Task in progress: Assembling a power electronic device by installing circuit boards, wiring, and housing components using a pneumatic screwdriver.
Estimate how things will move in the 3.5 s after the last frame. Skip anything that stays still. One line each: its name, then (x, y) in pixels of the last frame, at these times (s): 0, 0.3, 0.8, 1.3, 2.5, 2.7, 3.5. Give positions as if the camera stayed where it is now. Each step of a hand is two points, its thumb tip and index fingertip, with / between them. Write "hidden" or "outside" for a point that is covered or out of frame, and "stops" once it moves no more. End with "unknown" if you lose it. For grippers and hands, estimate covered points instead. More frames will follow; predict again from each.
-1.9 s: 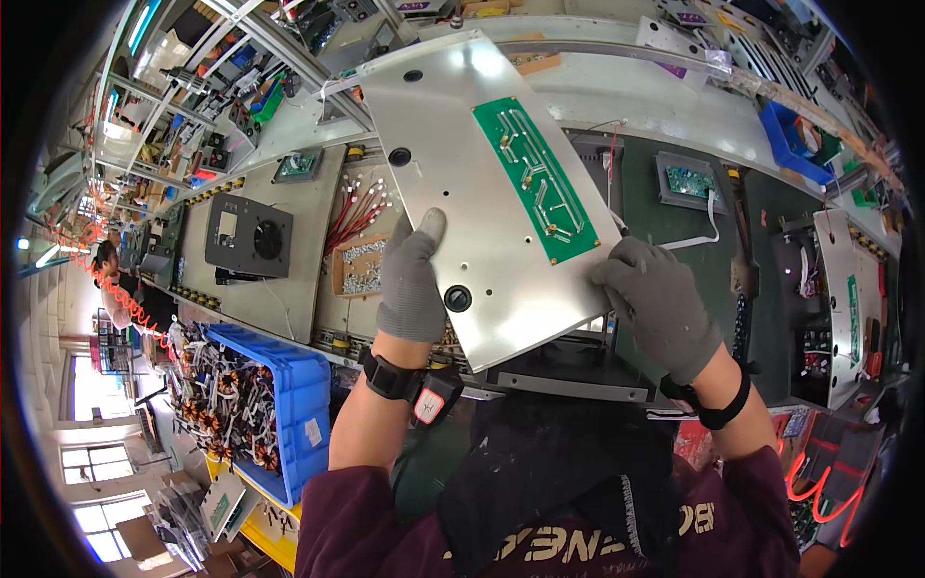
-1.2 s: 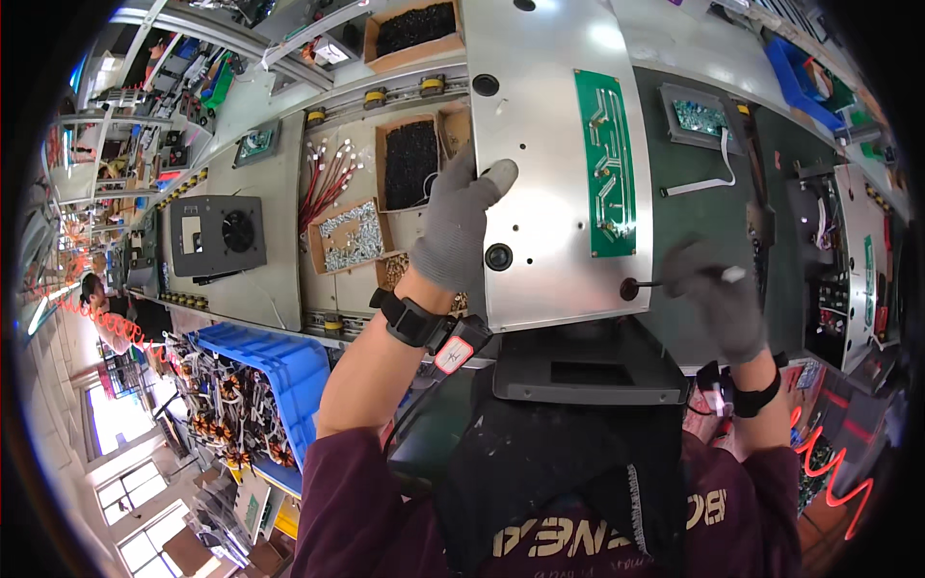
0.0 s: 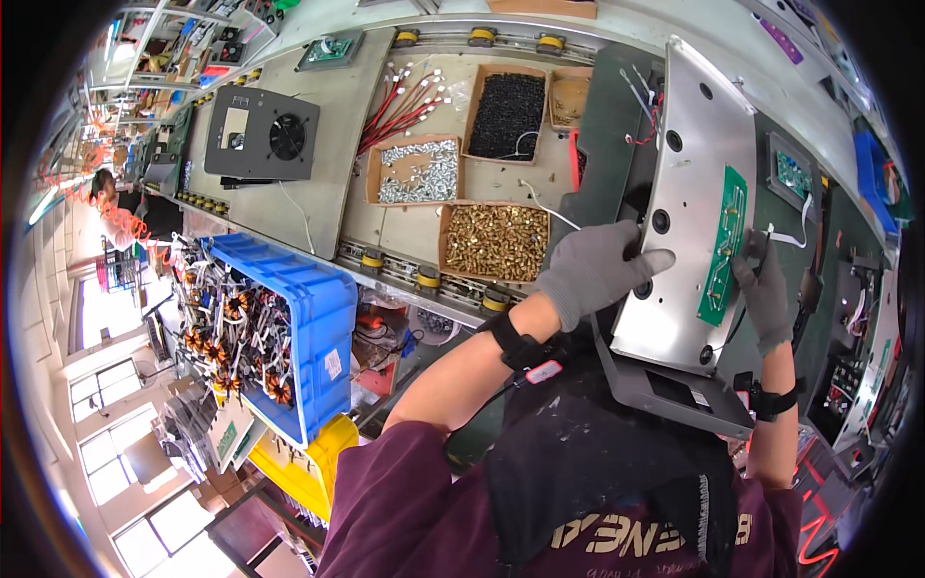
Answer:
silver metal plate with green circuit board: (697, 210) (696, 219) (703, 233) stops
red pneumatic screwdriver: hidden hidden (717, 478) (703, 476) (552, 405) (555, 410) (841, 365)
brass screw: hidden hidden hidden hidden hidden (532, 324) (864, 228)
left hand: (665, 258)/(628, 260) (530, 248)/(511, 233) (485, 267)/(479, 255) (486, 256)/(482, 245) (507, 288)/(525, 309) (528, 309)/(545, 329) (629, 279)/(607, 270)
right hand: (739, 259)/(746, 236) (752, 272)/(770, 240) (747, 463)/(753, 458) (698, 477)/(703, 465) (520, 439)/(569, 390) (523, 443)/(575, 395) (832, 360)/(825, 320)

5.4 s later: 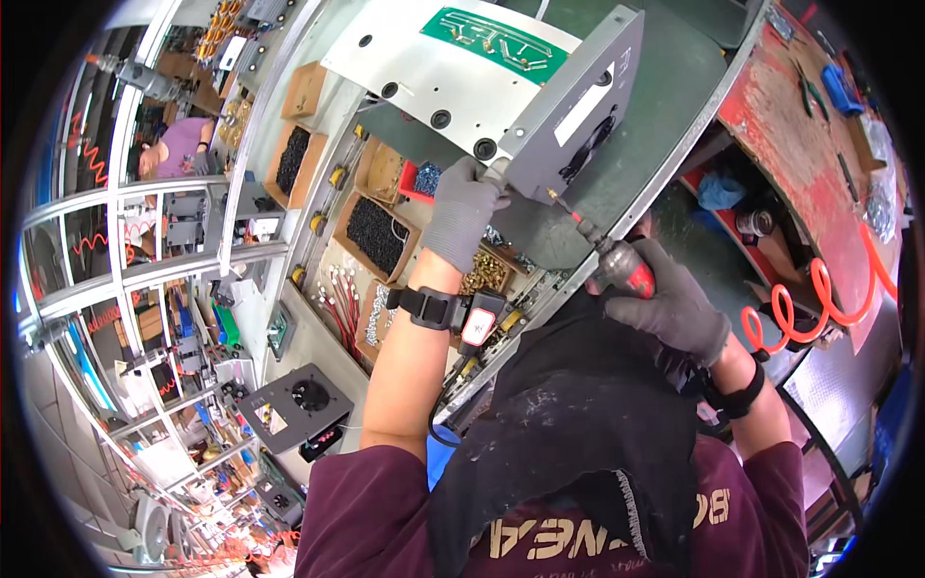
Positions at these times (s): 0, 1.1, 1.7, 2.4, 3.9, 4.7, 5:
silver metal plate with green circuit board: (455, 69) (461, 93) (461, 93) (461, 93) (441, 56) (439, 50) (434, 57)
dark gray device chassis: (575, 113) (587, 116) (587, 116) (587, 116) (564, 131) (576, 120) (569, 121)
red pneumatic screwdriver: (624, 266) (648, 280) (624, 306) (590, 321) (710, 178) (702, 165) (708, 152)
brass screw: hidden hidden hidden (506, 279) (637, 98) (626, 90) (627, 86)
left hand: (501, 159)/(497, 177) (471, 290)/(459, 287) (477, 296)/(474, 292) (497, 273)/(504, 251) (573, 72)/(568, 60) (583, 72)/(568, 57) (584, 70)/(572, 61)
right hand: (613, 313)/(626, 266) (634, 333)/(656, 255) (618, 359)/(630, 278) (585, 376)/(589, 290) (700, 218)/(705, 168) (698, 204)/(703, 158) (701, 184)/(708, 138)

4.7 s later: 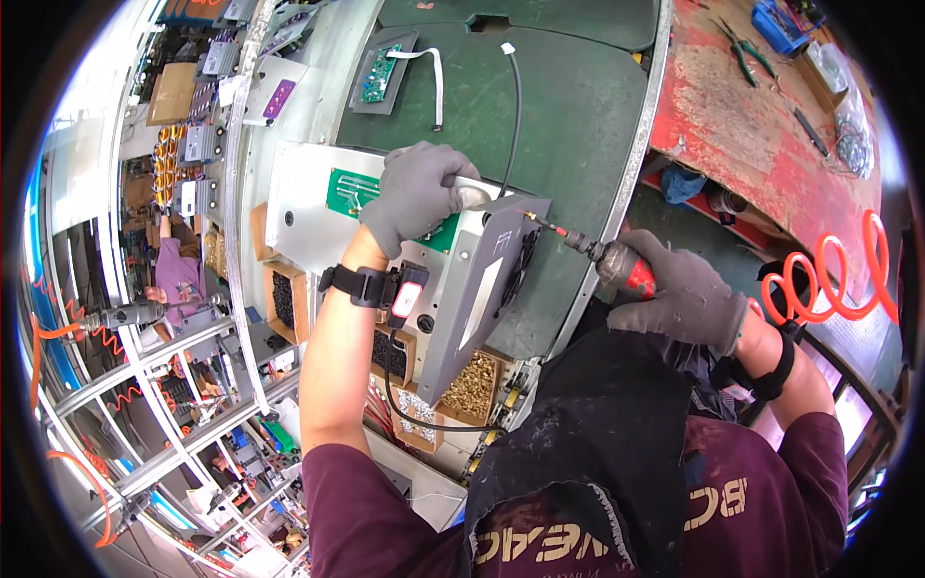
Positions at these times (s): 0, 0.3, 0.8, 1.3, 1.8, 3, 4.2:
silver metal plate with green circuit board: (354, 224) (354, 225) (375, 242) stops
red pneumatic screwdriver: (624, 267) (626, 258) (684, 188) (730, 91) (646, 9) (198, 322) (207, 295)
small blue screw: hidden hidden hidden hidden hidden (350, 251) (277, 316)
left hand: (486, 203)/(470, 183) (488, 196)/(476, 184) (306, 216)/(294, 192) (418, 307)/(414, 303) (426, 293)/(428, 293) (295, 285)/(331, 275) (345, 269)/(364, 260)
right hand: (620, 323)/(627, 250) (620, 302)/(626, 236) (706, 200)/(703, 175) (734, 89)/(737, 67) (653, 43)/(639, 10) (198, 336)/(184, 303) (192, 304)/(177, 275)

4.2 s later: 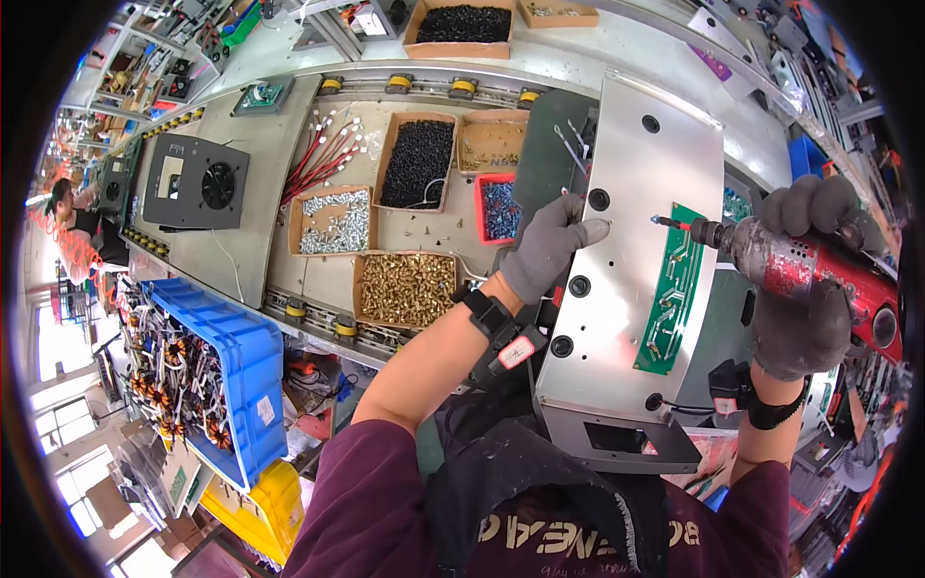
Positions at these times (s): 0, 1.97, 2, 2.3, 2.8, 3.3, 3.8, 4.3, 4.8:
red pneumatic screwdriver: (802, 272) (767, 271) (766, 273) (772, 302) (712, 365) (671, 378) (668, 384) (727, 394) (735, 394)
small blue screw: (655, 220) hidden hidden hidden (610, 264) stops
left hand: (608, 215)/(604, 224) (624, 274)/(602, 248) (624, 275)/(603, 248) (622, 282)/(603, 254) (576, 298)/(574, 264) (486, 270)/(482, 268) (485, 275)/(483, 269) (576, 272)/(586, 294) (578, 264)/(595, 292)
right hand: (826, 306)/(839, 226) (764, 287)/(771, 201) (762, 289)/(769, 202) (765, 323)/(781, 229) (663, 389)/(683, 329) (617, 386)/(630, 361) (617, 400)/(629, 355) (716, 426)/(756, 348) (725, 431)/(766, 353)

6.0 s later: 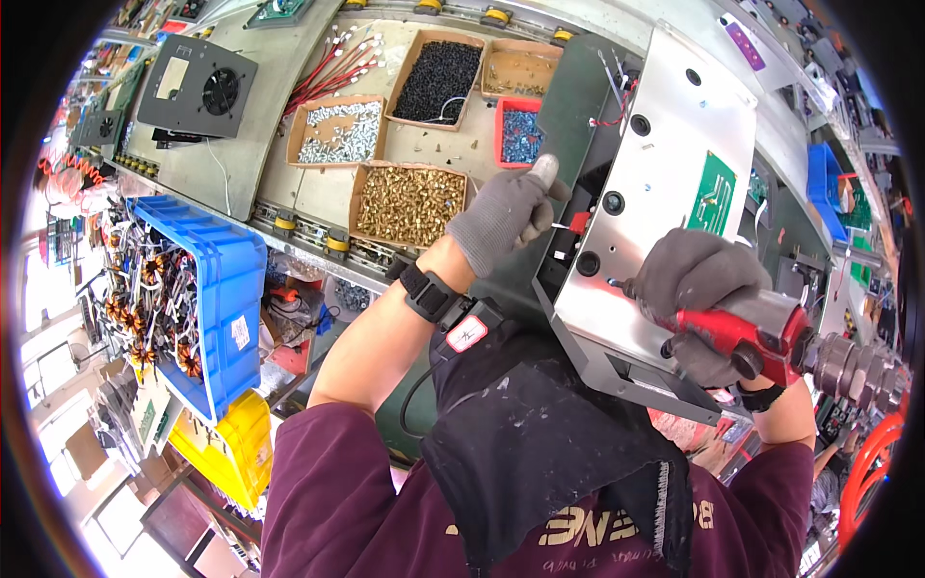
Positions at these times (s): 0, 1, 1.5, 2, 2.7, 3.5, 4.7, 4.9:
red pneumatic screwdriver: (740, 332) (744, 285) (740, 285) (740, 287) (726, 315) (726, 336) (828, 235) (797, 188)
left hand: (550, 154)/(564, 203) (576, 183)/(574, 205) (574, 189)/(571, 210) unknown
right hand: (672, 338)/(690, 309) (695, 322)/(715, 250) (682, 318)/(702, 249) (678, 320)/(698, 251) (656, 324)/(680, 277) (657, 337)/(680, 297) (822, 262)/(832, 199) (781, 191)/(784, 145)

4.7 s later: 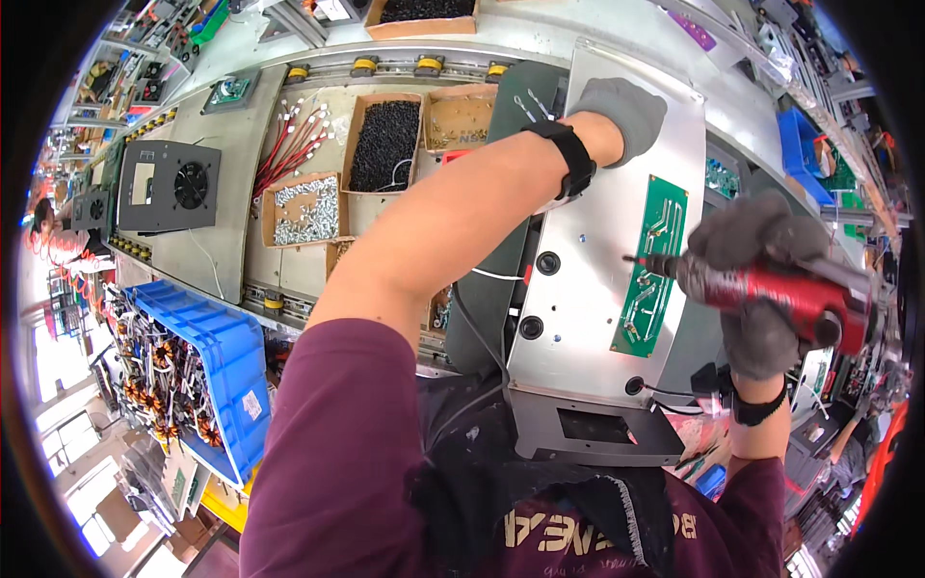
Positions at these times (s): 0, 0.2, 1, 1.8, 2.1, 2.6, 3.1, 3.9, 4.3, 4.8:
silver metal plate with green circuit board: (614, 238) (614, 238) (614, 238) (614, 238) (614, 238) (614, 238) (614, 238) (647, 262) (627, 253) (624, 248)
dark gray device chassis: (596, 429) (596, 429) (596, 429) (596, 429) (596, 429) (596, 429) (596, 429) (674, 446) (682, 435) (692, 426)
red pneumatic screwdriver: (766, 293) (731, 233) (694, 242) (714, 425) (689, 449) (693, 446) hidden hidden hidden hidden
white wire: (496, 275) (496, 275) (500, 276) (503, 314) (523, 282) (519, 297) hidden hidden hidden hidden
left hand: (645, 125)/(640, 110) (617, 124)/(617, 113) (495, 266)/(476, 296) (526, 260)/(528, 254) (531, 258)/(542, 257) (535, 262)/(544, 259) (531, 259)/(558, 234) (493, 207)/(497, 202) (611, 94)/(604, 113) (565, 152)/(581, 148)
right hand: (752, 333)/(777, 240) (705, 247)/(715, 177) (621, 239)/(643, 194) (706, 418)/(721, 411) (675, 445)/(692, 449) (682, 447)/(697, 448) (749, 447)/(756, 441) (734, 447)/(731, 452) (728, 474)/(735, 466) (635, 241)/(644, 231)

